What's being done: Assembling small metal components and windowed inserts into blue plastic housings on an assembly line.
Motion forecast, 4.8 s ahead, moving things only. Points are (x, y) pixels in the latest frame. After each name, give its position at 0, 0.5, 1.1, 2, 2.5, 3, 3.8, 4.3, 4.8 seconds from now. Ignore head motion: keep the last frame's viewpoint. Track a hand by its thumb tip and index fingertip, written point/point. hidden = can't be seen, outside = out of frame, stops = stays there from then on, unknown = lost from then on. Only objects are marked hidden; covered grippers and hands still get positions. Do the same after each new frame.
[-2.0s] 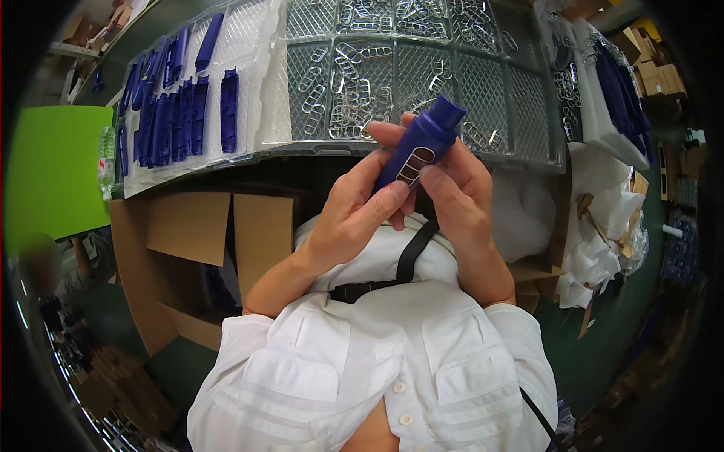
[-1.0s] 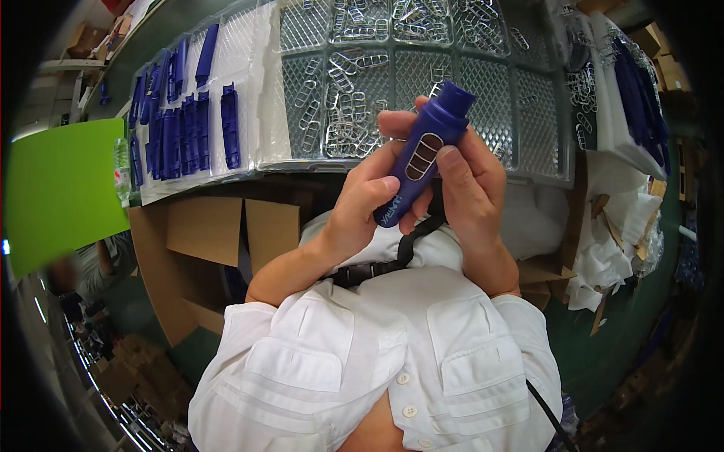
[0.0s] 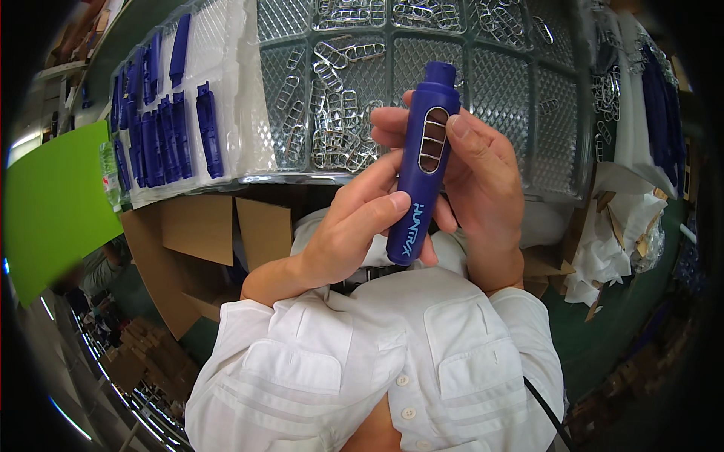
blue plastic housing with oval window: (424, 162) (433, 153) (417, 172) (406, 170) (339, 164) (270, 168) (293, 184) (341, 199) (336, 203)
oval chrome window insert: (432, 140) (431, 169) (419, 181) (411, 178) (555, 140) hidden hidden hidden hidden
oval chrome window insert: hidden hidden hidden hidden hidden hidden (351, 140) (334, 193) (331, 198)
left hand: (407, 193)/(435, 164) (413, 182)/(417, 125) (399, 196)/(409, 146) (389, 184)/(398, 175) (305, 165)/(352, 161) (243, 173)/(285, 140) (259, 186)/(305, 150) (321, 228)/(350, 176) (327, 228)/(349, 180)
right hand: (465, 112)/(411, 99) (444, 160)/(418, 101) (405, 183)/(414, 118) (420, 182)/(414, 142) (565, 136)/(563, 119) (409, 50)/(394, 39) (363, 115)/(348, 93) (348, 171)/(345, 157) (348, 179)/(346, 174)

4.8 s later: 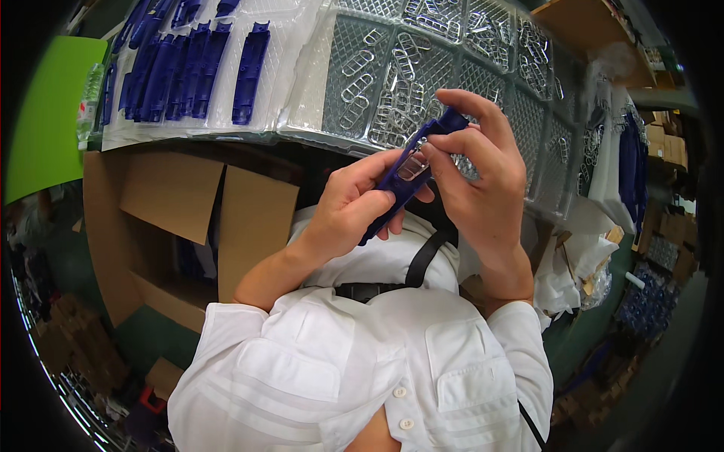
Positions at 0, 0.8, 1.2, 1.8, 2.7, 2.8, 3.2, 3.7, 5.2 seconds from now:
blue plastic housing with oval window: (409, 172) (421, 162) (418, 166) (426, 158) (437, 169) (438, 165) (388, 56) hidden outside
oval chrome window insert: (414, 163) (420, 159) (414, 167) (414, 152) (445, 164) (446, 160) (394, 47) hidden hidden
left hand: (386, 197)/(416, 155) (410, 177)/(421, 172) (412, 170)/(418, 186) (408, 192)/(415, 155) (422, 211)/(421, 150) (419, 208)/(420, 147) (368, 93)/(357, 48) unknown
right hand: (436, 148)/(442, 142) (426, 154)/(428, 128) (419, 160)/(420, 141) (458, 156)/(443, 109) (484, 155)/(453, 102) (484, 151)/(453, 100) (498, 152)/(490, 105) (537, 177)/(536, 147) (638, 204)/(643, 202)

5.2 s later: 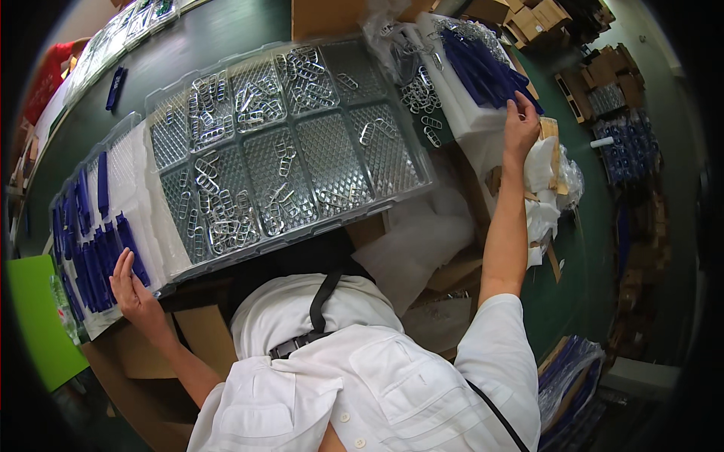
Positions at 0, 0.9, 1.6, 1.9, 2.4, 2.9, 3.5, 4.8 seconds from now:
blue plastic housing with chrome-trimmed window: hidden (516, 88) (330, 182) (274, 229) (273, 239) (263, 239) (258, 240) (255, 244)
left hand: (130, 275)/(130, 253) (143, 261)/(142, 239) (247, 224)/(224, 170) (255, 229)/(226, 177) (265, 242)/(239, 188) (263, 240)/(248, 198) (261, 238)/(237, 201) (232, 243)/(252, 223)
right hand: (511, 100)/(516, 93) (509, 84)/(514, 79) (382, 189)/(365, 191) (325, 245)/(315, 237) (287, 253)/(277, 234) (270, 246)/(266, 240) (272, 245)/(261, 232) (272, 276)/(256, 243)

